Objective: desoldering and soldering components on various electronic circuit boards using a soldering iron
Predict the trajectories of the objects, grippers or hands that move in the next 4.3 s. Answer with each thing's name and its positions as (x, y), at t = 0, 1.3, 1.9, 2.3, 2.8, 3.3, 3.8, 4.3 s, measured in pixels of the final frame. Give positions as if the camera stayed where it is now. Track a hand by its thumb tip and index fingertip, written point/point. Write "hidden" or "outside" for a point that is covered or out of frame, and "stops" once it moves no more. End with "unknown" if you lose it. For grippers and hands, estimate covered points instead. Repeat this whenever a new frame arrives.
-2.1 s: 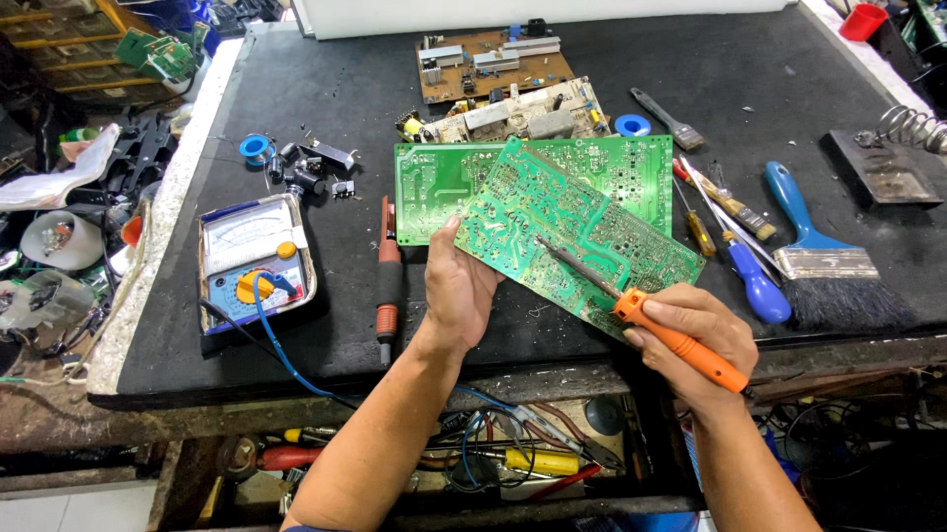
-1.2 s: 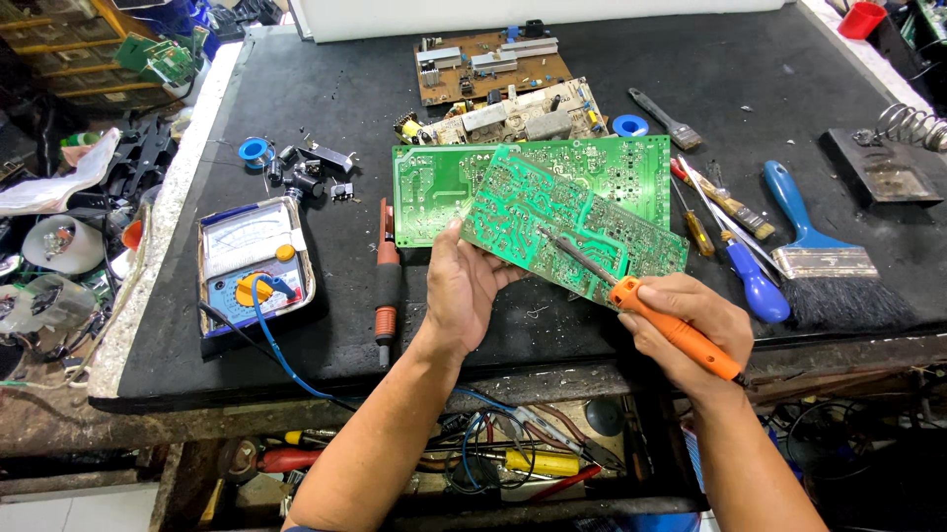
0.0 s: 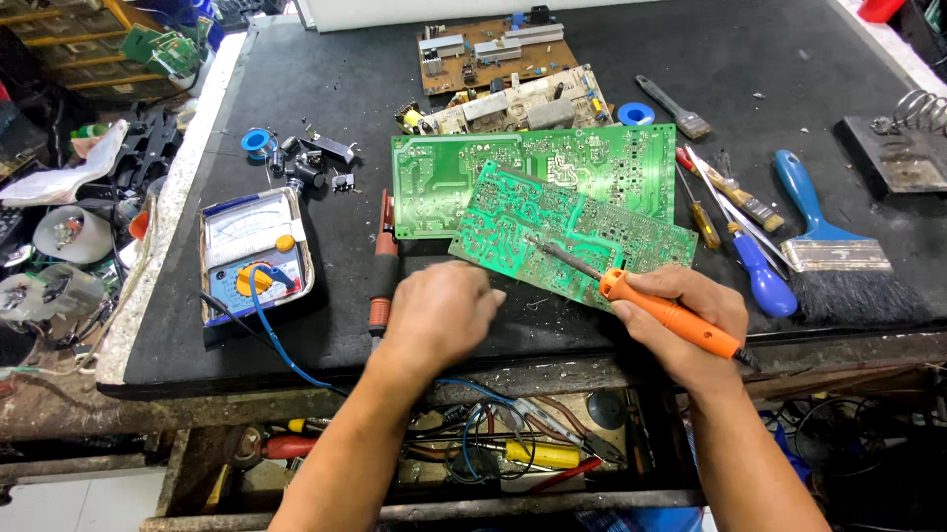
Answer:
orange soldering iron: (633, 296) (613, 288) (590, 308) (611, 298) (656, 264) (644, 268) (638, 273) (632, 286)
thin piece of solder wire: hidden (576, 319) (561, 336) (569, 316) (514, 230) (514, 235) stops
left hand: (495, 294)/(482, 301) (569, 320)/(569, 320) (550, 347)/(551, 345) (556, 317)/(558, 325) (500, 233)/(495, 240) (502, 237)/(501, 239) stops
right hand: (612, 305)/(629, 280) (583, 310)/(599, 275) (576, 335)/(572, 301) (587, 322)/(594, 291) (657, 264)/(660, 256) (636, 270)/(651, 253) (632, 276)/(651, 258) (623, 291)/(642, 270)

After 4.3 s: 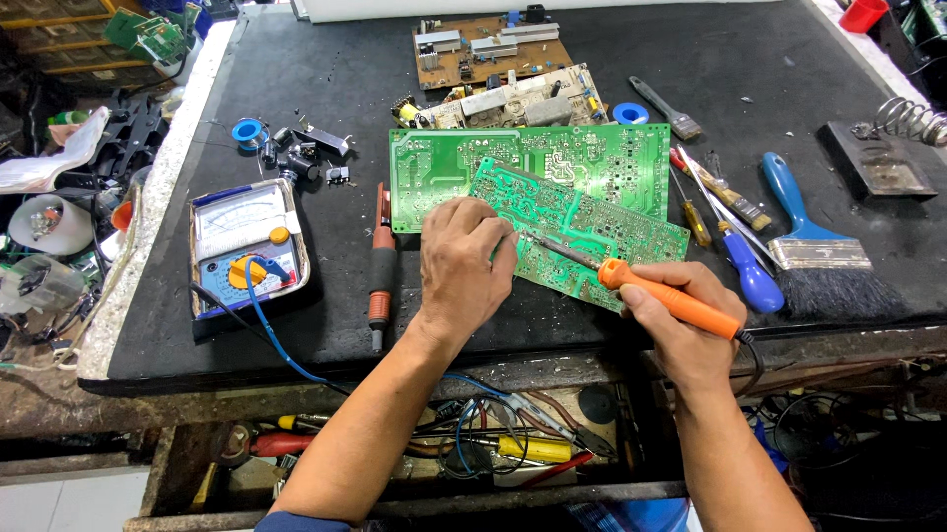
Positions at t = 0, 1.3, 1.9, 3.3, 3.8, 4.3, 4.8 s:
orange soldering iron: (633, 282) (635, 283) (630, 286) (660, 308) (660, 310) (663, 311) (667, 313)
left hand: (510, 231)/(509, 231) (443, 290)/(441, 288) (462, 235)/(457, 224) (508, 229)/(527, 224) (519, 232)/(541, 230) (516, 241)/(544, 244) (504, 234)/(545, 244)
right hand: (625, 287)/(643, 267) (625, 289)/(644, 265) (624, 295)/(643, 272) (660, 322)/(675, 302) (658, 323)/(673, 304) (663, 325)/(677, 305) (666, 328)/(681, 305)

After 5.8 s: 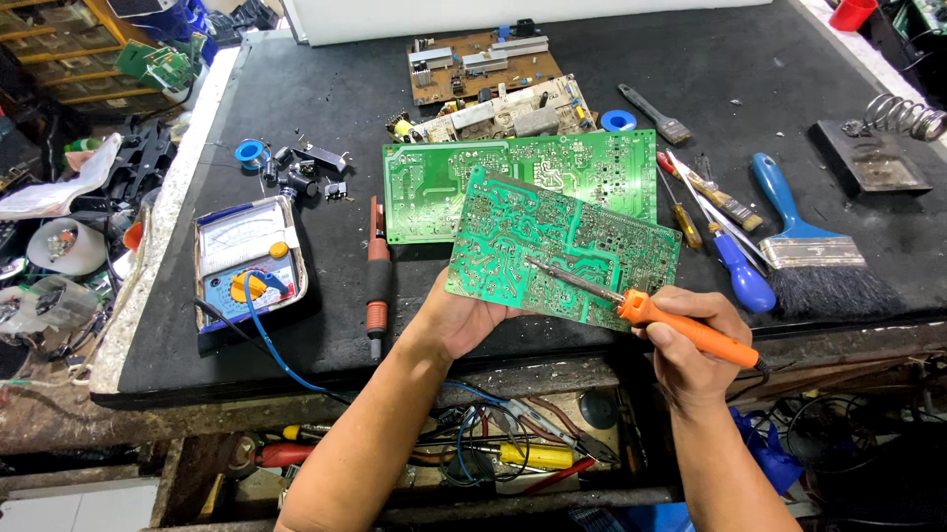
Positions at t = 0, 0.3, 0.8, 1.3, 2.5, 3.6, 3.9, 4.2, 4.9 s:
right hand: (651, 328)/(662, 305) (638, 334)/(659, 315) (631, 333)/(651, 317) (640, 334)/(659, 317) (644, 333)/(662, 316) (647, 333)/(664, 311) stops

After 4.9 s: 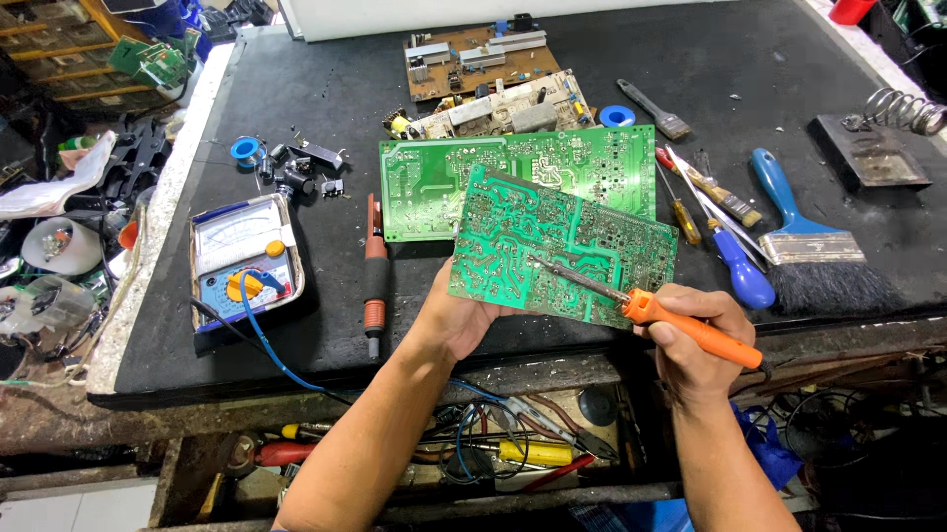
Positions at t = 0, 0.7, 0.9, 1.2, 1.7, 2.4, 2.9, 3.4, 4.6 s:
small green circuit board: (564, 248) (555, 248) (550, 246) (549, 245) (547, 243) (547, 244) (551, 243) (562, 246) (678, 218)
orange soldering iron: (654, 313) (634, 320) (631, 311) (633, 262) (634, 246) (635, 260) (632, 278) (654, 305) (784, 265)
left hand: (501, 250)/(527, 246) (495, 252)/(516, 246) (491, 249)/(514, 243) (492, 252)/(512, 241) (492, 251)/(515, 242) (494, 250)/(517, 244) (491, 254)/(517, 246) (499, 271)/(512, 249) (639, 271)/(642, 263)
right hand: (649, 327)/(667, 309) (627, 332)/(651, 314) (626, 320)/(649, 305) (624, 263)/(642, 247) (628, 244)/(638, 233) (635, 268)/(646, 243) (628, 294)/(642, 265) (653, 324)/(670, 295) (829, 284)/(806, 259)

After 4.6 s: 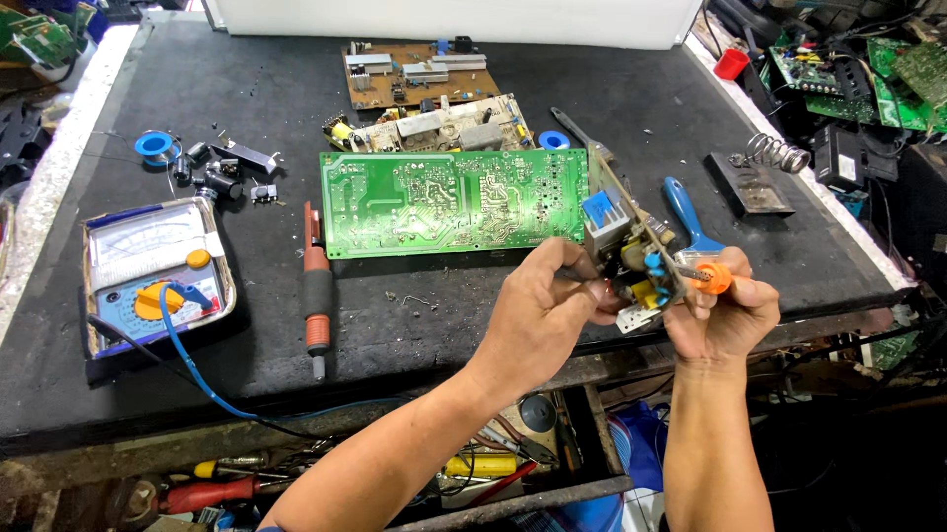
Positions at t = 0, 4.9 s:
orange soldering iron: (707, 276) (621, 359)
right hand: (741, 292)/(724, 271) (613, 378)/(636, 359)

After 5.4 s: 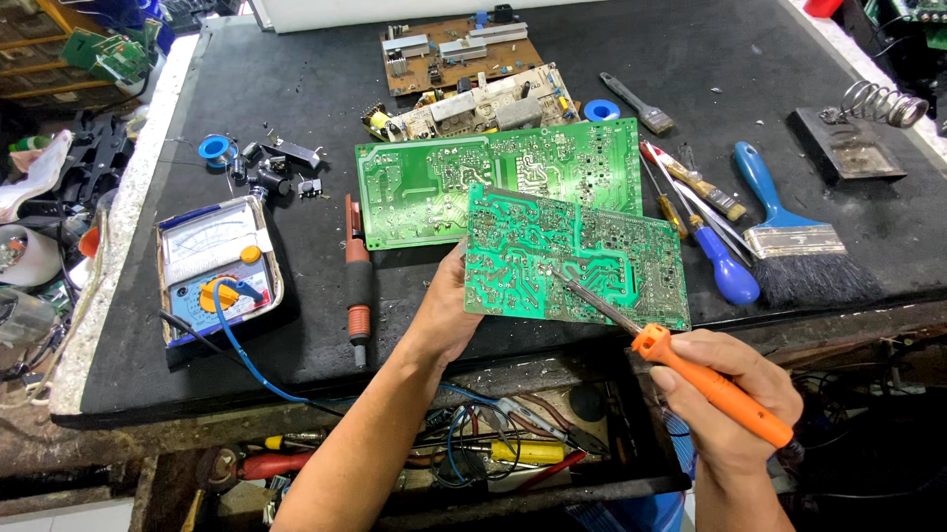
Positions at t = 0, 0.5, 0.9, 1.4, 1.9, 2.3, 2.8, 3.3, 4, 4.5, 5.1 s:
orange soldering iron: (667, 353) (672, 337) (661, 346) (672, 336) (681, 315) (681, 321) (653, 364) (664, 347) (668, 339) (671, 337) (667, 346)
right hand: (657, 373)/(685, 347) (660, 357)/(686, 324) (643, 371)/(659, 340) (660, 360)/(680, 332) (706, 316)/(692, 317) (695, 328)/(695, 317) (642, 383)/(674, 360) (653, 370)/(678, 343) (662, 362)/(681, 331) (666, 364)/(686, 333) (662, 369)/(683, 340)

